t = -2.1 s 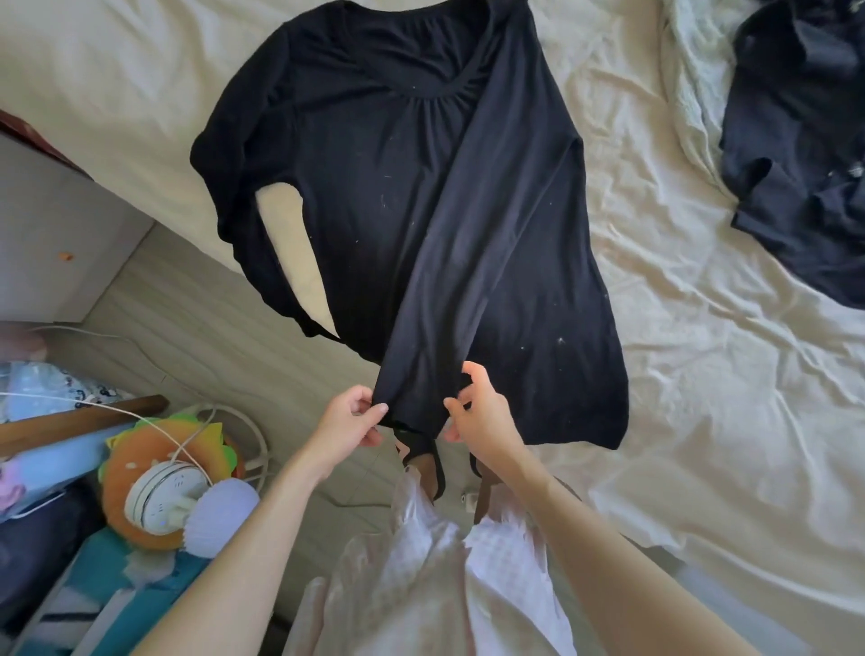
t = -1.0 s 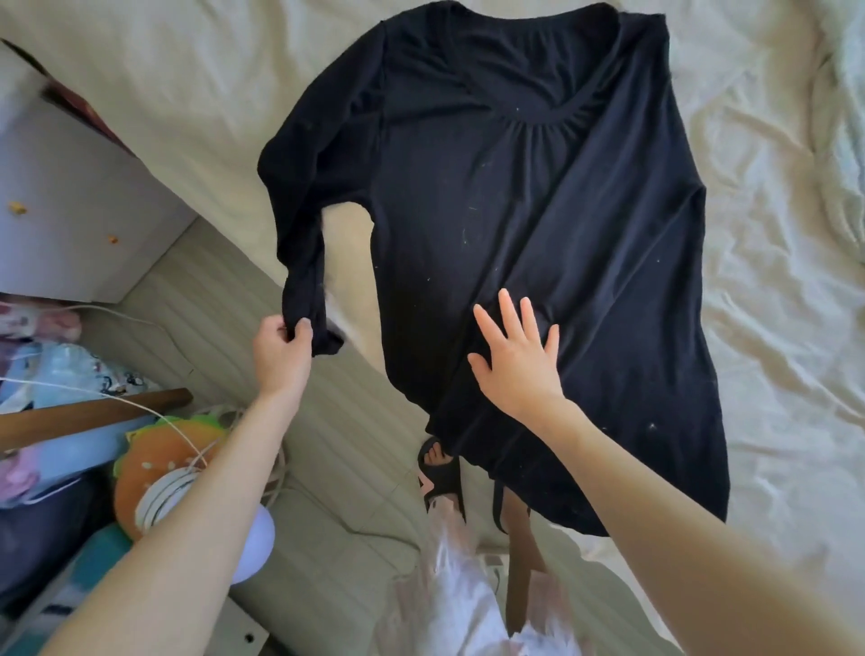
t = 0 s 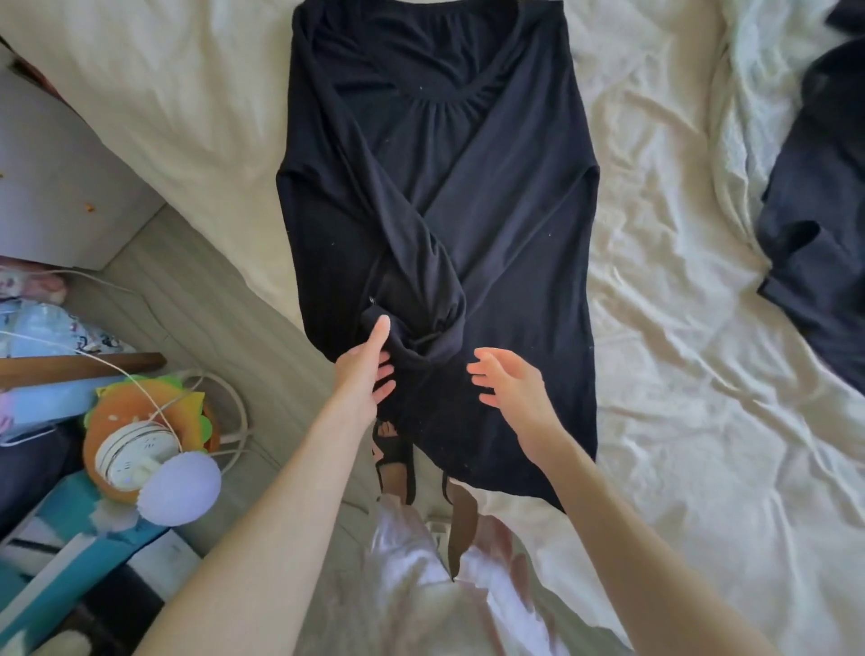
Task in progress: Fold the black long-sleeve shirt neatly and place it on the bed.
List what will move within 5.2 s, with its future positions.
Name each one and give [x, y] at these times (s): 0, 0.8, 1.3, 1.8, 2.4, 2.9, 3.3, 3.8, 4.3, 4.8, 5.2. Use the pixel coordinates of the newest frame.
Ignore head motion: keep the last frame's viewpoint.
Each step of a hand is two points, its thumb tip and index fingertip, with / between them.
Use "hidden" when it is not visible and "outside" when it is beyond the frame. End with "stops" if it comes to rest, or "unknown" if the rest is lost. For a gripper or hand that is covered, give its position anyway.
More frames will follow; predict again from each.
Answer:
black long-sleeve shirt: [446, 237] [450, 246] [450, 245] [444, 241] [440, 222] [410, 188] [399, 187] [404, 190] [420, 209] [434, 230] [429, 239]
left hand: [390, 324]/[386, 341] [463, 383]/[460, 368] [448, 345]/[452, 346] [390, 369]/[386, 357] [311, 196]/[313, 208] [293, 184]/[297, 190] [281, 168]/[275, 169] [281, 164]/[284, 171] [343, 254]/[343, 261] [421, 353]/[413, 348] [335, 360]/[311, 346]
right hand: [483, 352]/[472, 348] [563, 359]/[560, 361] [581, 381]/[579, 382] [579, 375]/[585, 396] [357, 81]/[368, 105] [304, 40]/[311, 39] [320, 54]/[329, 64] [322, 24]/[331, 36] [429, 231]/[439, 233] [499, 362]/[513, 364] [479, 380]/[485, 342]

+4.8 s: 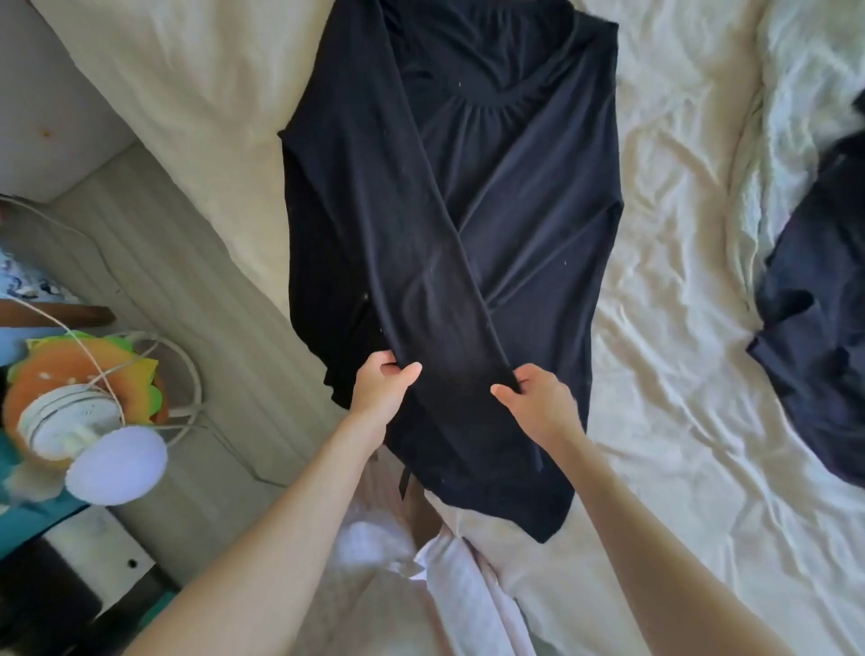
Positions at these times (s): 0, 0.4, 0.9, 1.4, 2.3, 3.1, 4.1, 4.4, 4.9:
black long-sleeve shirt: [453, 237] [447, 245] [446, 272] [447, 257] [452, 268] [457, 306] [478, 104] [467, 112] [465, 124]
left hand: [417, 362]/[409, 355] [322, 356]/[296, 335] [331, 358]/[325, 355] [276, 452]/[260, 470] [327, 409]/[321, 404] [232, 532]/[247, 518] outside [295, 78]/[299, 77] [305, 185]/[316, 198]
right hand: [496, 382]/[509, 386] [476, 400]/[487, 361] [455, 435]/[457, 389] [531, 499]/[533, 474] [532, 487]/[538, 485] [598, 571]/[600, 575] outside [635, 140]/[629, 140] [603, 252]/[597, 255]

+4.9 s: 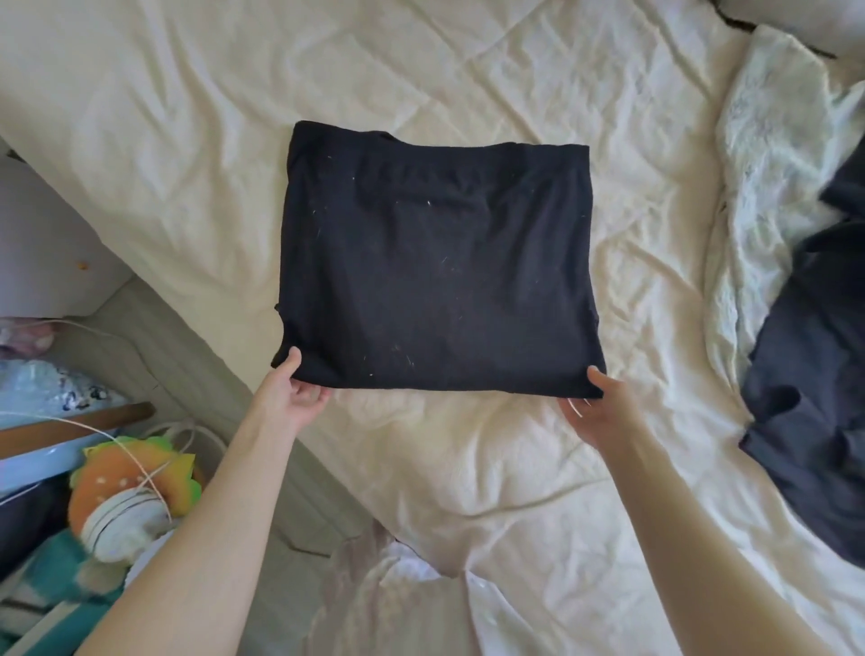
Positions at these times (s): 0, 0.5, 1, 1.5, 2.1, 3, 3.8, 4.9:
black long-sleeve shirt: [439, 264] [452, 281] [536, 280] [537, 292] [533, 298] [516, 304] [515, 309] [538, 393]
left hand: [301, 345]/[312, 350] [351, 318]/[339, 319] [518, 396]/[518, 347] [450, 409]/[488, 379] [447, 410]/[477, 378] [474, 259]/[476, 217] [461, 265]/[443, 240] [474, 356]/[466, 343]
right hand: [580, 372]/[577, 370] [582, 384]/[580, 380] [620, 334]/[597, 343] [596, 394]/[594, 400] [584, 404]/[580, 406] [575, 281]/[577, 256] [602, 276]/[607, 276] [615, 398]/[606, 385]

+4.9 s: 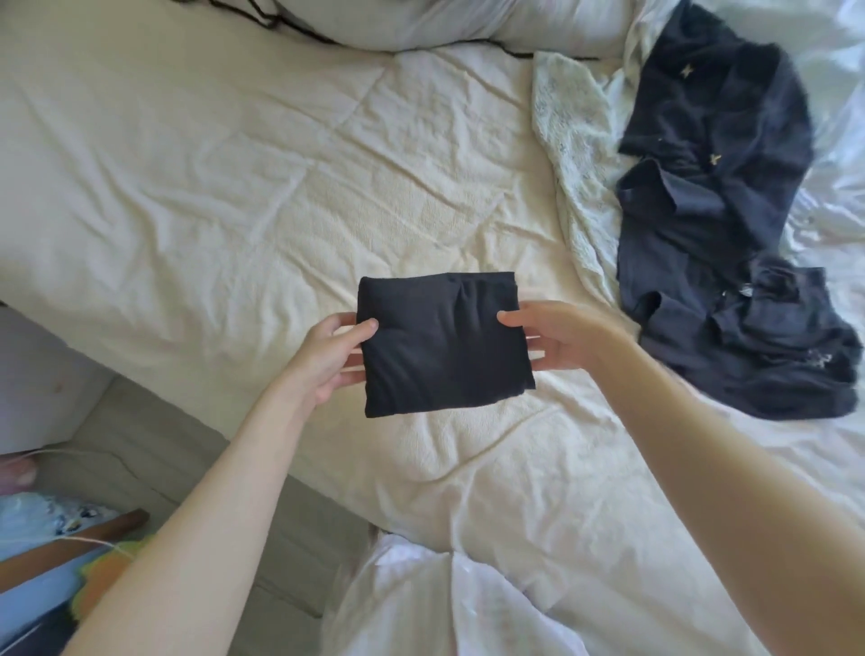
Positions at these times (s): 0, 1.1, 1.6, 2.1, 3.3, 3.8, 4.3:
black long-sleeve shirt: [443, 342] outside outside outside outside outside outside
left hand: [376, 320]/[373, 317] outside outside outside outside outside outside
right hand: [494, 323]/[491, 320] outside outside outside outside outside outside

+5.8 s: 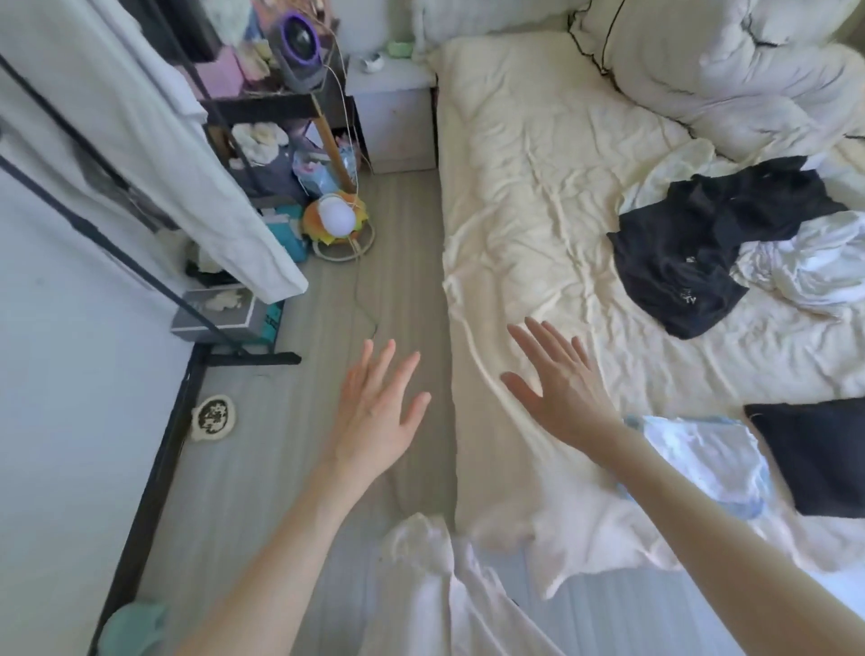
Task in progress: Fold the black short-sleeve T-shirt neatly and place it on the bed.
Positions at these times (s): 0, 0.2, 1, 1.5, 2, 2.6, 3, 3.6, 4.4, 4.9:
black short-sleeve printed T-shirt: [676, 268] [676, 268] [676, 268] [676, 268] [676, 268] [676, 268] [672, 241] [617, 232] [608, 228] [603, 244]
left hand: [425, 389]/[415, 345] [370, 405]/[362, 361] [389, 255]/[389, 222] [437, 156]/[444, 133] [499, 144]/[515, 134] [535, 249]/[551, 245] [538, 250]/[551, 249] [529, 239]/[532, 240] [573, 244]/[596, 223] [540, 262]/[552, 270]
right hand: [504, 371]/[511, 323] [441, 390]/[448, 336] [432, 237]/[450, 207] [510, 160]/[534, 139] [561, 174]/[582, 169] [619, 264]/[640, 263] [614, 256]/[609, 260] [551, 248]/[547, 250] [544, 266]/[541, 263] [612, 228]/[624, 253]

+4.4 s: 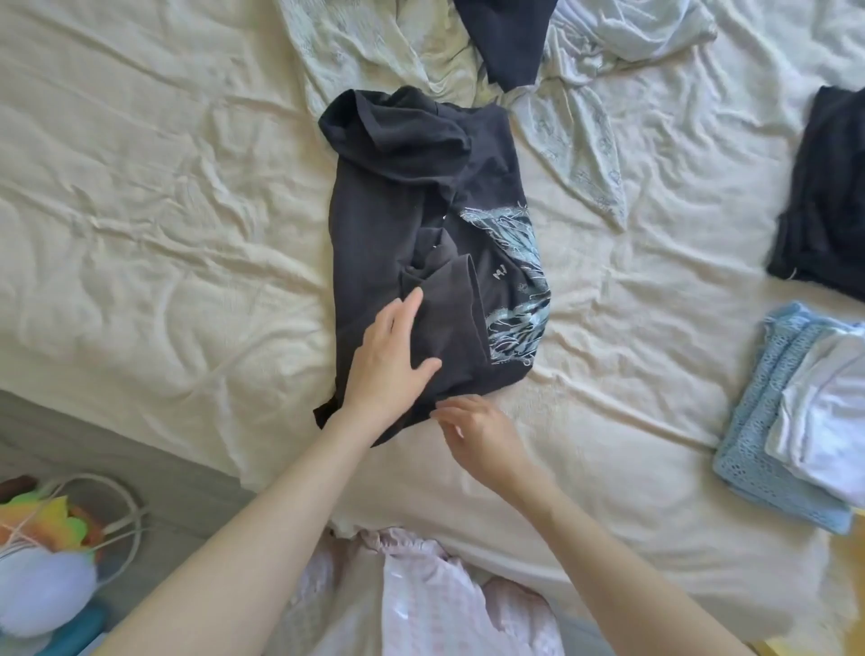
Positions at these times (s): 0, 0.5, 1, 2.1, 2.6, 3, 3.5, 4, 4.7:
left hand: [440, 355]/[414, 283] [431, 419]/[443, 388] [383, 287]/[379, 241] unknown
right hand: [447, 421]/[435, 418] [427, 248]/[466, 244] [502, 259]/[476, 246] unknown

